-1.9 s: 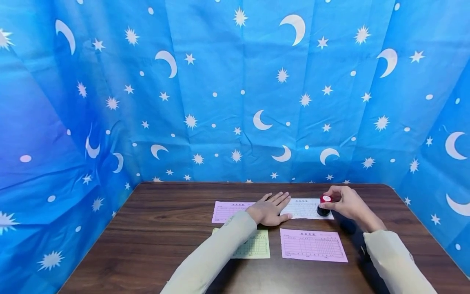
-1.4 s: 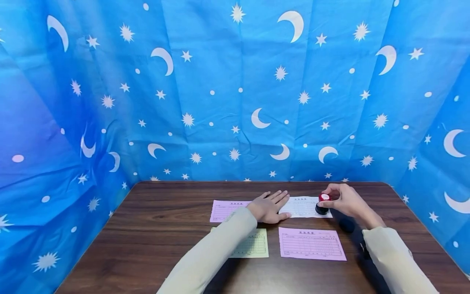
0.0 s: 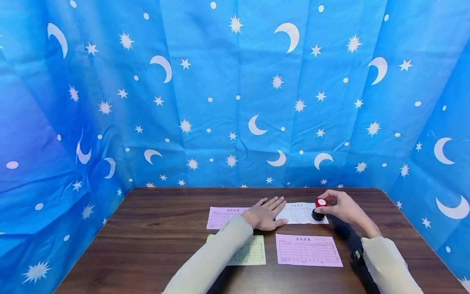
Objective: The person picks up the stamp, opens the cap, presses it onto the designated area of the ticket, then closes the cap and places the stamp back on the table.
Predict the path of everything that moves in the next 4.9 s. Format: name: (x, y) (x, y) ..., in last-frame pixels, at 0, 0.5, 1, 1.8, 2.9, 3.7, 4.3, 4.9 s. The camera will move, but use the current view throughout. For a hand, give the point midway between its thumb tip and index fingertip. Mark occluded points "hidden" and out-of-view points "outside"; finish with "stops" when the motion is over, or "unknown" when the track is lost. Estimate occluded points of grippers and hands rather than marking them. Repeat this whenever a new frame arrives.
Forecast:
red-handled stamp with black base: (319, 209) (324, 205) (334, 206) (349, 219) (336, 227) (315, 236) (295, 242) (273, 243)
right hand: (305, 205) (310, 199) (319, 197) (333, 210) (321, 218) (301, 226) (280, 234) (257, 237)

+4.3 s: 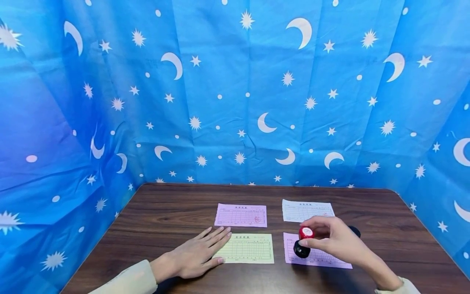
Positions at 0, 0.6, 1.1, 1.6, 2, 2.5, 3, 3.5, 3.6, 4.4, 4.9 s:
red-handled stamp with black base: (304, 242) (282, 241) (269, 244) (265, 247) stops
right hand: (288, 233) (265, 235) (253, 240) (249, 242) stops

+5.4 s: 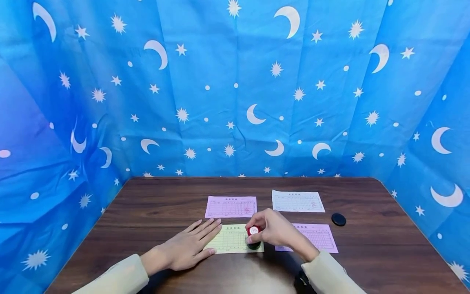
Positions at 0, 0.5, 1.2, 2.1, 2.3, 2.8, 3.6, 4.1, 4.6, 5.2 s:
red-handled stamp with black base: (253, 237) (253, 237) (277, 234) (322, 229) (329, 231) (345, 238) (358, 246) (353, 245) (351, 245) (346, 245)
right hand: (236, 235) (235, 234) (260, 228) (308, 220) (315, 220) (333, 224) (346, 232) (341, 231) (338, 230) (333, 231)

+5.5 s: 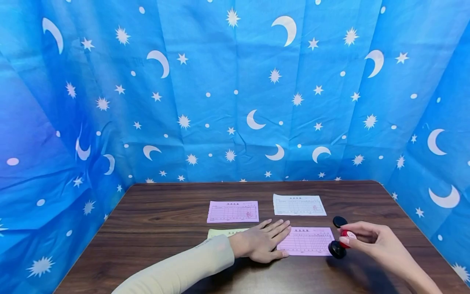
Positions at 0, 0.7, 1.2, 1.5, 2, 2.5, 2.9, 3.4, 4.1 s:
red-handled stamp with black base: (342, 244) (333, 239) (331, 239) stops
right hand: (328, 230) (316, 230) (314, 230) (312, 230) stops

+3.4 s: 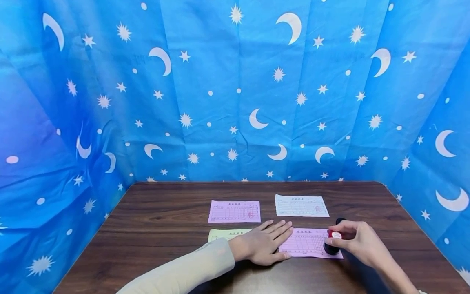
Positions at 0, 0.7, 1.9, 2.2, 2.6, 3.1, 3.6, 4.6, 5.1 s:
red-handled stamp with black base: (333, 243) (333, 242) (332, 242) (333, 243) (335, 242) (348, 239) (370, 242) (403, 251) (403, 251)
right hand: (315, 234) (314, 235) (313, 234) (313, 234) (314, 234) (332, 228) (356, 229) (396, 234) (392, 232)

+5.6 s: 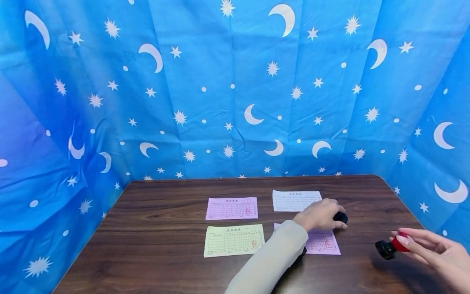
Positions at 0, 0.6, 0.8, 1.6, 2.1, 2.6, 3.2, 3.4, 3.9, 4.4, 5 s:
red-handled stamp with black base: (393, 246) (391, 246) (391, 246) (359, 236) (338, 227) (310, 229) (296, 231) (294, 232) (292, 233) stops
black oval stamp cap: (341, 218) (343, 220) (344, 217) (323, 216) (304, 219) (289, 226) (274, 231) (273, 231) (271, 233) stops
left hand: (334, 218) (332, 219) (335, 212) (314, 215) (296, 216) (281, 221) (268, 228) (267, 228) stops
right hand: (383, 229) (381, 232) (382, 233) (354, 227) (332, 221) (306, 223) (292, 226) (291, 227) (288, 227) stops

